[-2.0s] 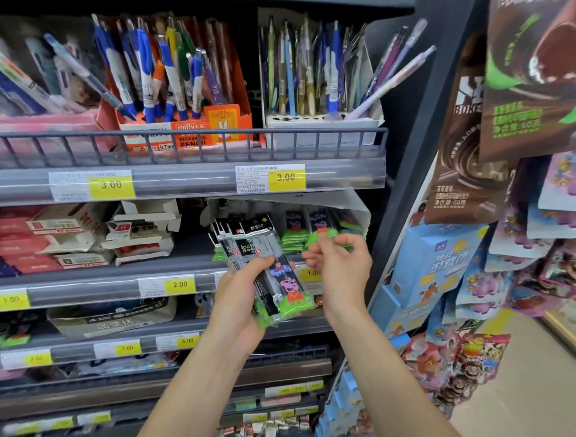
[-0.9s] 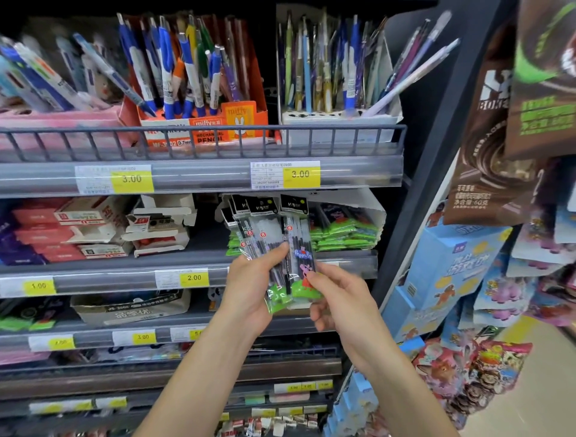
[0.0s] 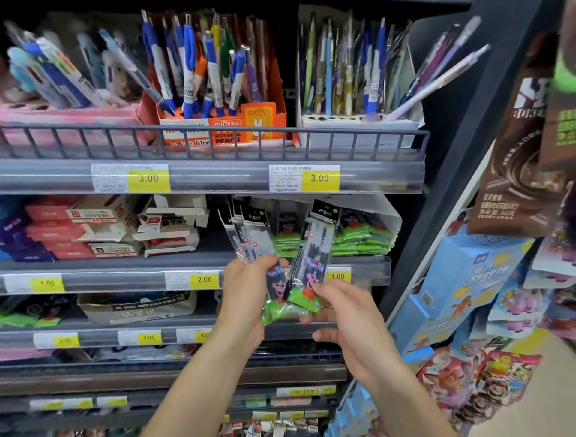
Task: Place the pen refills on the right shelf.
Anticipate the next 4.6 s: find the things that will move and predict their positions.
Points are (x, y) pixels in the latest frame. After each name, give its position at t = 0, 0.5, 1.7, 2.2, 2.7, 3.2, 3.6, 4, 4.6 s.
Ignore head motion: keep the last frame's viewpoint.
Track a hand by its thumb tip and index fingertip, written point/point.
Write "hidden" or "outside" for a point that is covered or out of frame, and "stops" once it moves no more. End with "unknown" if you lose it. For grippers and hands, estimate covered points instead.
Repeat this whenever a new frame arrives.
bunch of pen refill packs: (263, 266) (253, 266) (286, 256) (276, 256) (273, 255) (266, 251) (240, 257) (235, 259) (255, 248)
cartoon pig refill pack: (315, 255) (318, 264) (323, 227) (325, 221) stops
cartoon pig refill pack: hidden hidden hidden hidden hidden (287, 253) (288, 245) (292, 225) (292, 225)
left hand: (278, 257)/(280, 259) (265, 254)/(272, 256) (308, 247)/(304, 252) (293, 249)/(295, 250) (276, 238)/(295, 249) (274, 248)/(292, 250) (250, 248)/(257, 251) (237, 250)/(250, 248) (259, 236)/(248, 233)
right hand: (311, 281)/(304, 292) (321, 287)/(327, 306) (319, 237)/(313, 250) (352, 244)/(357, 230) (354, 236)/(353, 226) (300, 265)/(290, 271) (295, 259)/(288, 270) (291, 243)/(286, 248) (262, 271)/(270, 251)

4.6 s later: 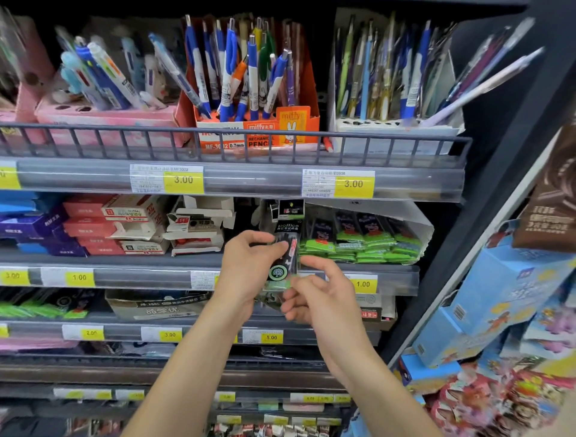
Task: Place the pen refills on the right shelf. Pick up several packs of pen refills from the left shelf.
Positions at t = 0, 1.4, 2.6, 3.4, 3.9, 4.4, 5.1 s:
bunch of pen refill packs: (284, 252) (286, 228) (290, 224) (290, 224) (290, 224) hidden hidden
left hand: (286, 240)/(275, 237) (295, 247)/(284, 230) (315, 247)/(305, 246) (292, 245)/(289, 232) (243, 283)/(234, 261) (37, 377)/(23, 355) (4, 343)/(15, 302)
right hand: (290, 276)/(298, 256) (324, 253)/(326, 242) (365, 242)/(369, 232) (391, 249)/(388, 236) (324, 276)/(319, 265) (91, 353)/(92, 327) (33, 314)/(60, 300)

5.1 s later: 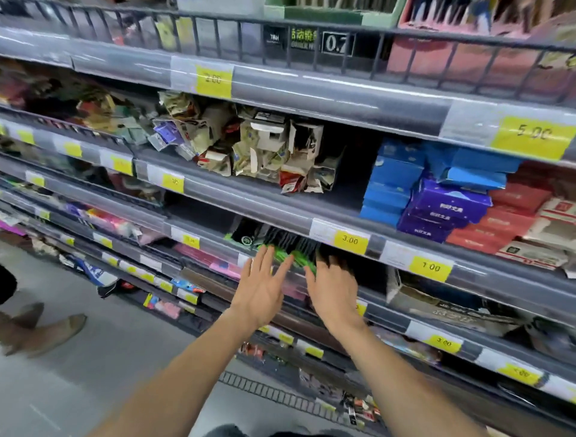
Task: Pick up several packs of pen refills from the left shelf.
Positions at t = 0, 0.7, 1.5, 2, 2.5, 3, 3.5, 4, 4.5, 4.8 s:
bunch of black and green refill packs: hidden hidden (263, 260) (266, 262) (270, 264) (251, 264) (253, 267) (253, 266) (267, 259) (260, 253)
black and green refill pack: hidden hidden hidden (310, 251) (273, 265) hidden hidden hidden hidden hidden
cartoon pig refill pack: hidden hidden hidden hidden hidden hidden hidden (318, 250) (273, 261) (264, 256)
left hand: (276, 286)/(287, 250) (293, 272)/(301, 259) (268, 254)/(276, 257) (272, 253)/(279, 261) (278, 253)/(284, 259) (257, 257)/(265, 263) (259, 260)/(266, 268) (258, 255)/(268, 265) (260, 238)/(287, 267) (272, 257)/(282, 273)
right hand: (307, 269)/(320, 259) (318, 291)/(314, 283) (301, 278)/(319, 258) (319, 265)/(317, 268) (317, 283)/(318, 271) (329, 274)/(336, 277) (292, 264)/(315, 257) (322, 257)/(318, 265) (264, 299)/(270, 285) (246, 288)/(253, 273)

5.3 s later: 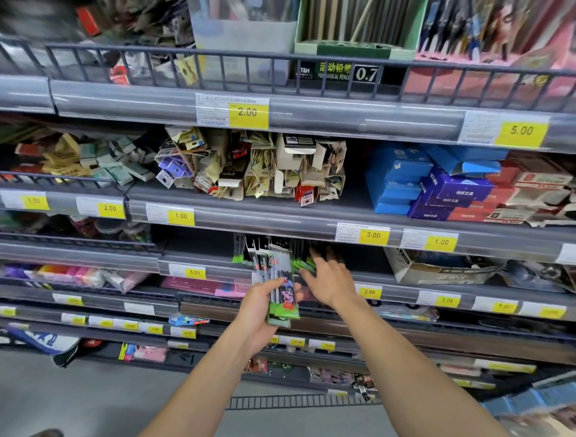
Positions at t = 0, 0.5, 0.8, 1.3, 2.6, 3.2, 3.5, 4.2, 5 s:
bunch of black and green refill packs: (276, 284) (271, 281) (265, 272) (268, 277) (267, 265) (258, 281) (258, 279) (255, 277) (241, 283)
cartoon pig refill pack: hidden (315, 258) (286, 260) (273, 279) hidden hidden hidden hidden hidden
cartoon pig refill pack: hidden hidden hidden hidden (278, 267) (265, 285) (265, 282) hidden hidden
cartoon pig refill pack: hidden hidden hidden hidden hidden hidden (319, 248) (266, 277) (249, 286)
left hand: (284, 282)/(296, 284) (277, 278)/(289, 280) (278, 264)/(279, 270) (282, 276)/(286, 275) (290, 259)/(292, 268) (276, 278)/(275, 278) (275, 274)/(272, 273) (269, 265)/(275, 274) (259, 285)/(252, 282)
right hand: (302, 268)/(313, 250) (324, 259)/(317, 255) (299, 278)/(295, 272) (313, 265)/(317, 246) (283, 299)/(280, 290) (300, 266)/(303, 250) (323, 253)/(321, 266) (273, 315)/(277, 288) (317, 261)/(315, 271)

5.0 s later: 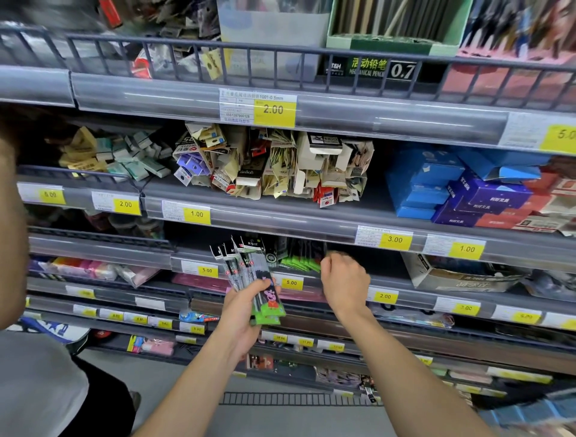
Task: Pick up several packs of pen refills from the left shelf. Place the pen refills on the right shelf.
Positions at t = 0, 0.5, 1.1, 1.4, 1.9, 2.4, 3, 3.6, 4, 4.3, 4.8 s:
bunch of black and green refill packs: (255, 284) (312, 279) outside outside outside outside outside outside outside outside outside
cartoon pig refill pack: (324, 252) (330, 278) outside outside outside outside outside outside outside hidden hidden
left hand: (274, 286)/(266, 283) (338, 281)/(335, 285) outside outside outside outside outside outside outside outside outside
right hand: (333, 263)/(330, 273) (336, 318)/(334, 309) outside outside outside outside outside outside outside outside outside

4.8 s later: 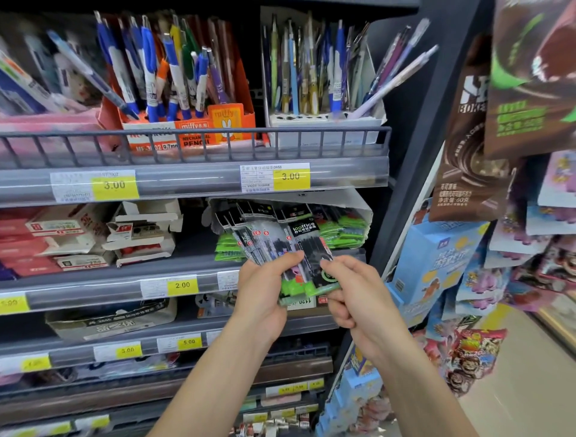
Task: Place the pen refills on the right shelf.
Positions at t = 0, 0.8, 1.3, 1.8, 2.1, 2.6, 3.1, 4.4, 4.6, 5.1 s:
bunch of black and green refill packs: (267, 248) (256, 253) (256, 250) (252, 256) (243, 257) (241, 252) (229, 255) (207, 259) (210, 261) (217, 257)
black-label refill pack: (311, 248) (324, 216) stops
cartoon pig refill pack: hidden (265, 255) (281, 245) (286, 252) (293, 232) (296, 217) stops
cartoon pig refill pack: hidden hidden hidden hidden (254, 259) (251, 252) (256, 247) (270, 220) stops
left hand: (308, 256)/(288, 256) (262, 237)/(276, 239) (281, 251)/(290, 251) (270, 259)/(283, 257) (259, 257)/(275, 256) (247, 251)/(265, 250) (246, 251)/(261, 254) (222, 260)/(230, 252) (217, 257)/(234, 253) (220, 255)/(237, 251)
right hand: (321, 262)/(322, 273) (323, 232)/(324, 232) (295, 261)/(289, 276) (302, 278)/(295, 290) (304, 244)/(302, 250) (300, 231)/(300, 229) (270, 269)/(261, 279) (271, 229)/(267, 240) (261, 232)/(253, 242) (252, 269)/(242, 290)

